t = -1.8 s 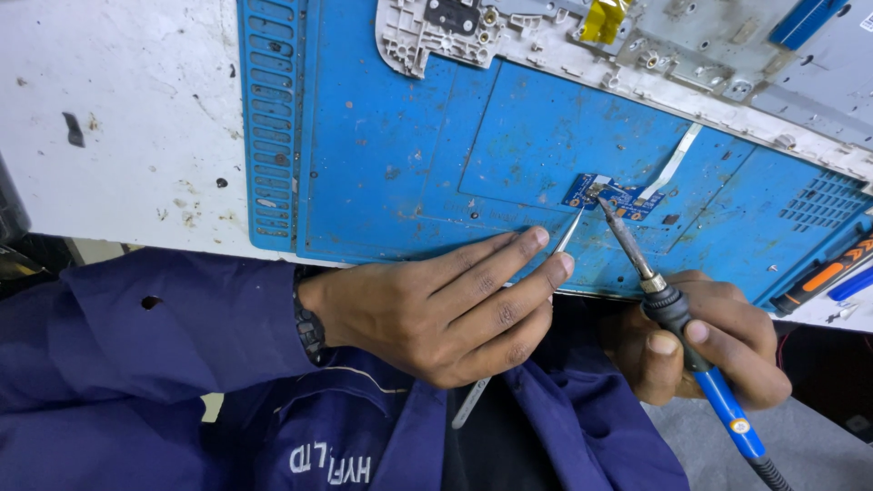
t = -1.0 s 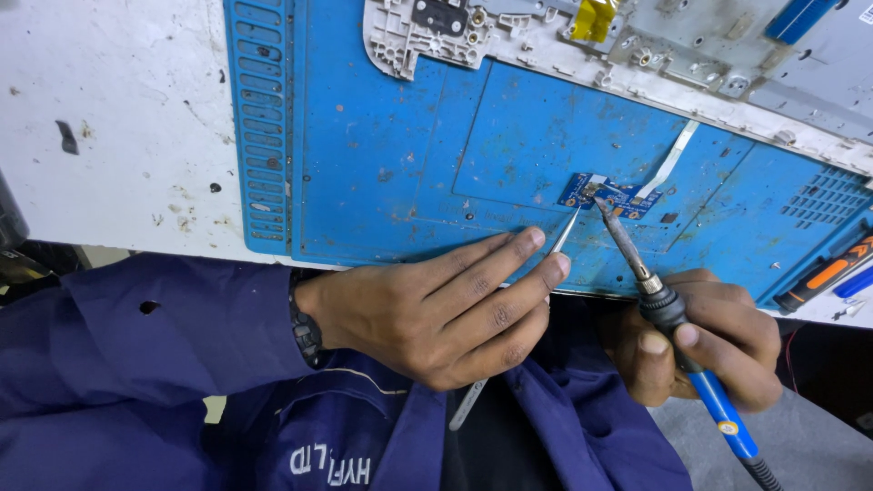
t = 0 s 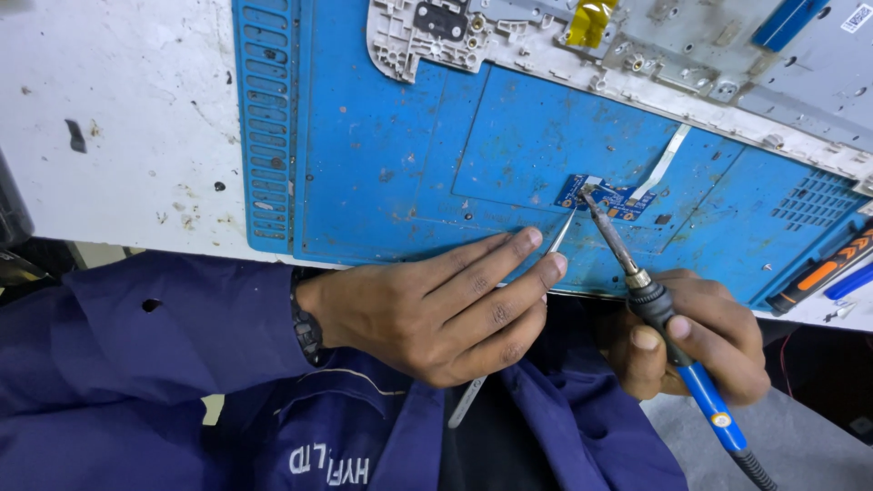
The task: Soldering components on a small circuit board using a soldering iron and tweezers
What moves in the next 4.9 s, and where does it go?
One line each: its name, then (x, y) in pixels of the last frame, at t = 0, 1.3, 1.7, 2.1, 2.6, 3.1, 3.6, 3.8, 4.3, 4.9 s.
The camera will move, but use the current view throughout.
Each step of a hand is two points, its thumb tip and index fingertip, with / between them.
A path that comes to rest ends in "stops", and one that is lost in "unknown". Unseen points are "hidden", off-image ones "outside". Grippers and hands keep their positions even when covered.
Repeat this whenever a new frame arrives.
blue-handled soldering iron: (664, 325) (766, 339) (768, 335) (731, 352) (665, 359) (687, 388) (675, 352) (673, 347) (670, 344) (666, 346)
metal tweezers: (513, 318) (517, 323) (530, 304) (524, 287) (528, 341) (558, 358) (560, 330) (561, 328) (555, 327) (552, 326)
left hand: (538, 337)/(545, 297) (541, 342)/(550, 302) (551, 319)/(554, 287) (541, 308)/(548, 279) (554, 352)/(554, 324) (578, 357)/(587, 337) (580, 319)/(587, 308) (580, 316)/(590, 307) (576, 313)/(584, 305) (573, 315)/(581, 305)
right hand: (655, 334)/(681, 330) (770, 351)/(792, 356) (782, 348)/(755, 328) (717, 345)/(689, 322) (646, 360)/(670, 344) (666, 383)/(680, 362) (659, 353)/(666, 345) (658, 345)/(665, 339) (657, 345)/(657, 336) (649, 349)/(661, 341)

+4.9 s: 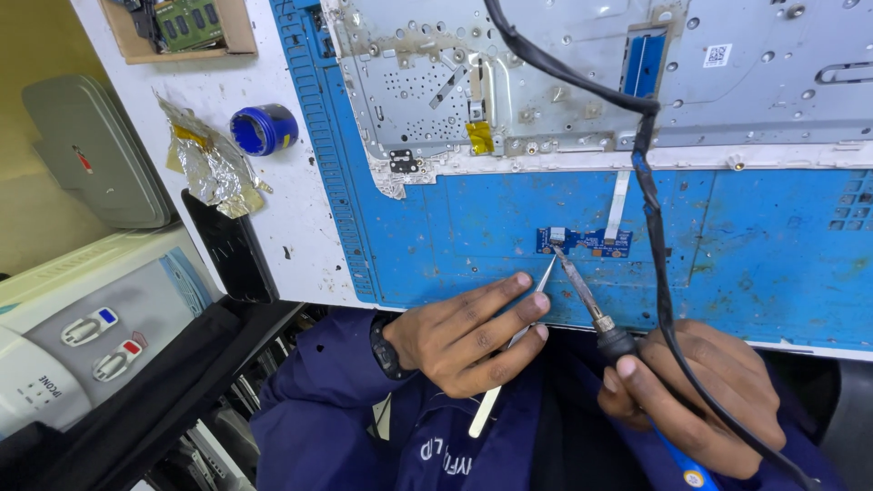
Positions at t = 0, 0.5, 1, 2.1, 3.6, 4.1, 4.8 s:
blue-handled soldering iron: (632, 371) (678, 379) (649, 369) (642, 367) stops
left hand: (538, 339)/(539, 330) (530, 341)/(535, 329) (523, 346)/(531, 330) stops
right hand: (614, 373)/(622, 364) (653, 380)/(679, 364) (632, 372)/(654, 362) (626, 373)/(643, 361) stops

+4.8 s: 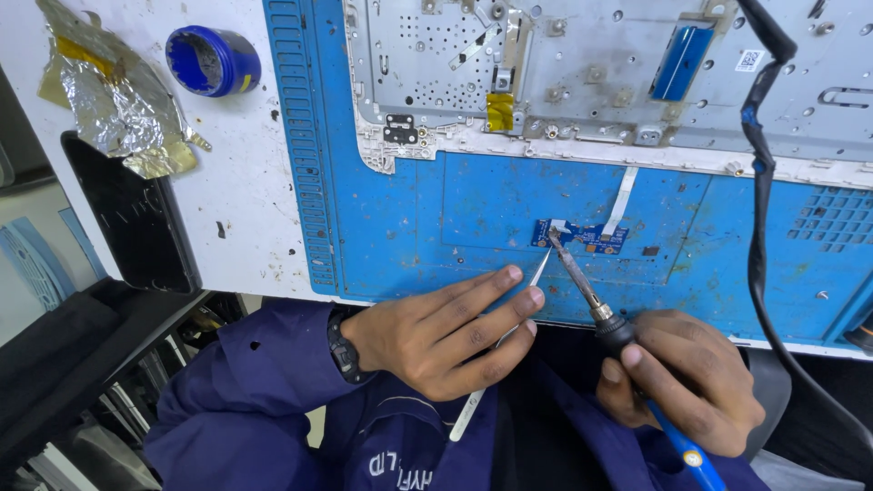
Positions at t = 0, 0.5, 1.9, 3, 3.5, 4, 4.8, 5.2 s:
left hand: (521, 346)/(530, 327) (520, 346)/(530, 326) (518, 343)/(529, 321) (518, 344)/(526, 322) (515, 348)/(523, 326) (503, 359)/(518, 331) stops

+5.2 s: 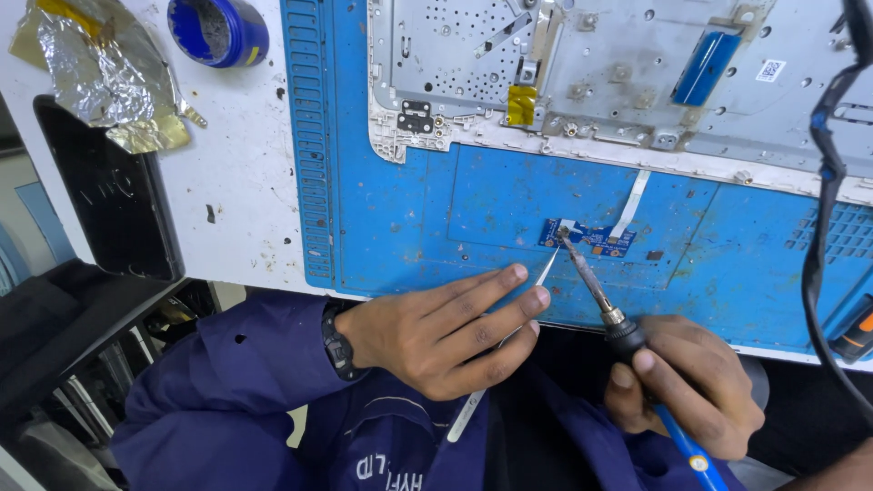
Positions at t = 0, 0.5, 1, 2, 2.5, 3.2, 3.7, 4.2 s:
blue-handled soldering iron: (641, 364) (640, 364) (644, 365) (742, 413) (849, 392) (853, 396) (850, 398) (845, 396)
metal tweezers: (503, 345) (503, 344) (501, 348) (454, 477) (446, 416) (565, 302) (567, 255) (578, 246)
left hand: (522, 352)/(533, 326) (522, 352)/(532, 326) (518, 361)/(529, 333) (459, 465)/(505, 471) (460, 402)/(505, 410) (590, 324)/(621, 272) (592, 275)/(607, 231) (598, 266)/(619, 236)
right hand: (625, 370)/(642, 356) (627, 371)/(645, 357) (635, 374)/(655, 361) (762, 421)/(779, 405) outside outside outside outside

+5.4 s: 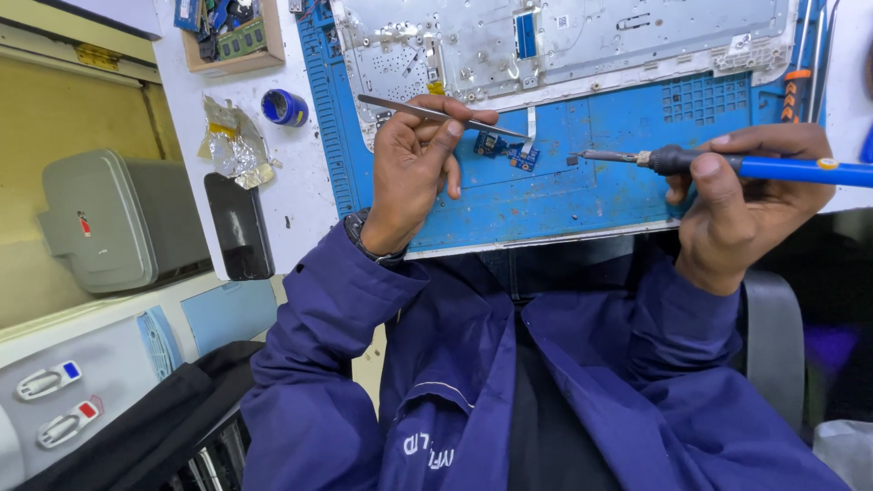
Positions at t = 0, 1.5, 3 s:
blue-handled soldering iron: (698, 164) (641, 142) (655, 93)
metal tweezers: (442, 117) (419, 121) (408, 154)
small blue circuit board: (507, 151) (497, 146) (491, 170)
left hand: (456, 120)/(466, 119) (440, 124)/(449, 121) (432, 164)/(440, 161)
right hand: (704, 149)/(734, 146) (637, 161)/(583, 129) (607, 78)/(582, 87)

